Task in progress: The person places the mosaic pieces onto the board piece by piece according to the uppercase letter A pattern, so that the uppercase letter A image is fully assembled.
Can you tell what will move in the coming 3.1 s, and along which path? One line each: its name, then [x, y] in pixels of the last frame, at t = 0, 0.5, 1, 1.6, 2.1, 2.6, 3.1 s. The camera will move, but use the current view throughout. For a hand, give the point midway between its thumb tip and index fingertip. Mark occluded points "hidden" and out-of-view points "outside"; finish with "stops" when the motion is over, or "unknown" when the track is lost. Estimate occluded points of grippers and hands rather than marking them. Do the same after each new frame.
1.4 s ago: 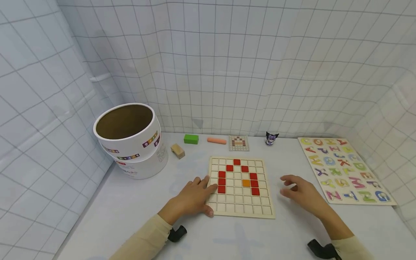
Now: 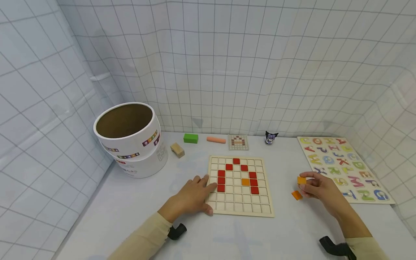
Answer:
orange square mosaic tile: [302, 180] [252, 171] [238, 180] stops
orange square mosaic tile: [296, 195] [296, 195] [296, 195] [296, 195] [296, 195] [299, 192] [294, 169]
right hand: [291, 179] [244, 172] [230, 182] [265, 177] [289, 189] [289, 191] [284, 168]

